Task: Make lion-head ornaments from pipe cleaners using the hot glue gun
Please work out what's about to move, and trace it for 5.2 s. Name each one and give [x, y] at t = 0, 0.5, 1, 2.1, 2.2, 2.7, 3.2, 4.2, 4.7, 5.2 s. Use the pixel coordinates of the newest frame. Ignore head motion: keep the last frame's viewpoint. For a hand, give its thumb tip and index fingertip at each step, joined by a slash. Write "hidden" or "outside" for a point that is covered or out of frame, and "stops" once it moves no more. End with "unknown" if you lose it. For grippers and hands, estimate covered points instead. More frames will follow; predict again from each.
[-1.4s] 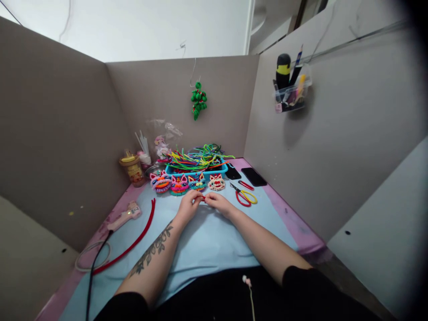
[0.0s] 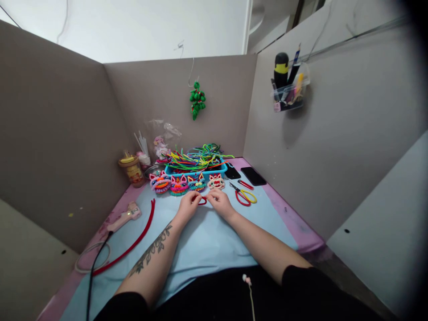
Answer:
right hand: [206, 196]/[204, 200] [203, 205]/[206, 203] [208, 199]/[207, 202] [206, 198]/[206, 196] [206, 199]/[206, 196] [206, 197]/[207, 200] [204, 202]/[205, 203] [206, 197]/[205, 198] [205, 198]/[206, 200] [211, 193]/[213, 197]

